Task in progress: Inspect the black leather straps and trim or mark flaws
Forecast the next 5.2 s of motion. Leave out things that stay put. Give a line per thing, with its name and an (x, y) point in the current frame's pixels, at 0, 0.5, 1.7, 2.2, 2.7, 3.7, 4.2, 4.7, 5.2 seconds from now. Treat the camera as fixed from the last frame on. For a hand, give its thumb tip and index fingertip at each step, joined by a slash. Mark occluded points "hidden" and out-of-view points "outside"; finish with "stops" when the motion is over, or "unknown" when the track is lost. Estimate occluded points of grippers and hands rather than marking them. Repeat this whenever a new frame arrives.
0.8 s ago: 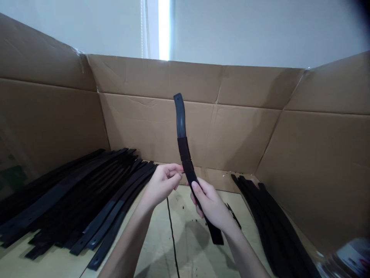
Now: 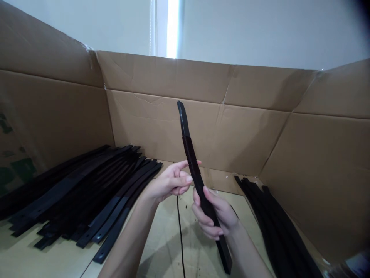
curved black strap with cord wrapping: (198, 181) (188, 164) (190, 166) (191, 162) (186, 159) (177, 153) (184, 175) (176, 158) (178, 159)
dark brown cord: (180, 232) (179, 231) (180, 233) (179, 234) (177, 234) (166, 236) (181, 235) (178, 235) (194, 232)
left hand: (195, 180)/(200, 171) (192, 167)/(186, 171) (196, 179)/(185, 185) (198, 173)/(193, 182) (192, 169)/(178, 188) (183, 164)/(171, 184) (190, 173)/(191, 174) (193, 167)/(182, 183) (195, 179)/(196, 185)
right hand: (204, 187)/(198, 204) (200, 180)/(191, 190) (192, 195)/(190, 217) (199, 183)/(189, 199) (196, 186)/(186, 206) (190, 188)/(187, 205) (198, 192)/(193, 224) (200, 184)/(194, 199) (209, 182)/(203, 202)

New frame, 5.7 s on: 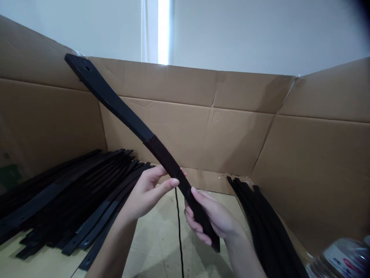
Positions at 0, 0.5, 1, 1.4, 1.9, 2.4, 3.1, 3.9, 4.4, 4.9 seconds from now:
curved black strap with cord wrapping: (165, 158) (160, 157) (154, 165) (158, 160) (171, 158) (177, 172) (177, 165) (170, 157) (168, 158) (178, 158)
dark brown cord: (180, 230) (177, 228) (171, 232) (173, 232) (172, 232) (166, 234) (163, 235) (160, 237) (160, 237) (163, 239)
left hand: (179, 179)/(185, 175) (182, 174)/(181, 173) (182, 184)/(179, 193) (181, 181)/(178, 189) (181, 178)/(181, 186) (176, 182)/(187, 176) (180, 171)/(175, 177) (178, 177)/(178, 180) (179, 184)/(177, 182) (181, 177)/(186, 176)
right hand: (190, 187)/(189, 213) (188, 188)/(185, 185) (190, 191)/(190, 183) (190, 194)/(189, 199) (192, 189)/(195, 207) (191, 190)/(184, 214) (187, 185)/(184, 188) (190, 183)/(186, 194) (184, 188)/(171, 204) (188, 182)/(185, 193)

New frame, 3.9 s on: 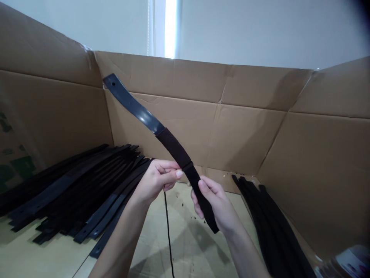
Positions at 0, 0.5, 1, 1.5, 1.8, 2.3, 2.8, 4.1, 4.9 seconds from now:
curved black strap with cord wrapping: (178, 153) (175, 154) (185, 154) (186, 164) (186, 169) (176, 162) (177, 154) (185, 161) (177, 156)
dark brown cord: (168, 232) (169, 233) (171, 234) (169, 234) (172, 237) (174, 236) (177, 231) (174, 236) (177, 237)
left hand: (186, 174)/(186, 177) (188, 180)/(185, 179) (189, 173)/(193, 173) (187, 182)/(191, 188) (185, 184)/(195, 178) (188, 181)/(182, 182) (188, 176)/(186, 183) (190, 181)/(196, 179) (193, 180)/(186, 186)
right hand: (198, 180)/(193, 191) (192, 184)/(178, 200) (195, 179)/(192, 190) (196, 184)/(190, 196) (195, 187)/(187, 202) (194, 181)/(182, 195) (193, 179)/(189, 191) (198, 177)/(194, 198) (198, 176)/(193, 192)

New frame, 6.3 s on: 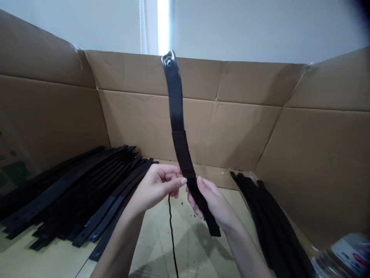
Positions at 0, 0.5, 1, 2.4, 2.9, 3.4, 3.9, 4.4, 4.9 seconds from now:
curved black strap with cord wrapping: (182, 153) (187, 176) (178, 156) (181, 151) (187, 167) (182, 165) (178, 155) (179, 159) (186, 170)
left hand: (190, 183)/(191, 181) (194, 187)/(189, 185) (187, 176)/(186, 182) (184, 180)/(192, 175) (189, 183)/(188, 191) (190, 179)/(184, 186) (189, 178)/(187, 182) (190, 174)/(182, 178) (187, 176)/(192, 173)
right hand: (197, 175)/(188, 192) (190, 181)/(185, 209) (195, 174)/(185, 188) (196, 173)/(192, 192) (195, 174)/(190, 195) (192, 176)/(183, 194) (193, 176)/(188, 192) (192, 178)/(181, 194) (193, 177)/(186, 196)

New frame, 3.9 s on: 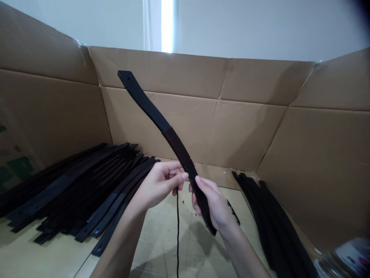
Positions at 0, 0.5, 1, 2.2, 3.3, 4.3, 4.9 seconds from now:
curved black strap with cord wrapping: (181, 153) (182, 157) (189, 168) (184, 159) (190, 165) (180, 156) (184, 151)
dark brown cord: (178, 232) (168, 233) (169, 233) (165, 236) (163, 234) (166, 231) (156, 231)
left hand: (193, 176)/(190, 180) (193, 172)/(185, 177) (191, 174)/(195, 172) (190, 179)/(194, 184) (192, 178)/(196, 180) (192, 177)/(185, 176) (192, 174)/(185, 185)
right hand: (195, 175)/(190, 191) (195, 177)/(183, 193) (195, 175)/(189, 195) (198, 175)/(187, 195) (198, 175)/(192, 196) (195, 177)/(189, 192) (188, 178)/(184, 187)

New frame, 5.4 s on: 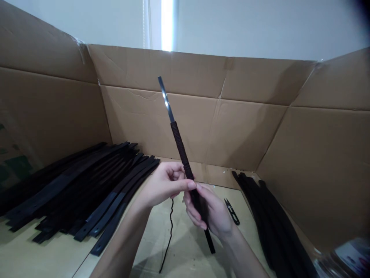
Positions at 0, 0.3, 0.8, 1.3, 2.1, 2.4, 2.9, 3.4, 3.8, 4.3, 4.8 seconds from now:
curved black strap with cord wrapping: (186, 164) (181, 161) (181, 154) (184, 165) (190, 176) (180, 161) (179, 152) (181, 156) (185, 160) (191, 169) (189, 171)
dark brown cord: (171, 233) (165, 224) (166, 225) (172, 218) (171, 212) (167, 213) (169, 221) (169, 214) (163, 214) (167, 217) (170, 214)
left hand: (199, 184)/(190, 185) (197, 175)/(181, 184) (194, 183)/(187, 189) (199, 183)/(188, 186) (199, 185)/(188, 185) (196, 178)/(184, 180) (194, 184)/(194, 178) (199, 186)/(187, 183) (193, 183)/(185, 183) (195, 177)/(194, 187) (189, 168)/(194, 178)
right hand: (195, 181)/(187, 200) (188, 181)/(181, 192) (194, 177)/(190, 194) (195, 178)/(181, 198) (193, 178)/(186, 204) (194, 175)/(185, 192) (197, 175)/(186, 194) (192, 178)/(179, 198) (195, 175)/(183, 193) (199, 174)/(187, 199) (196, 177)/(183, 203)

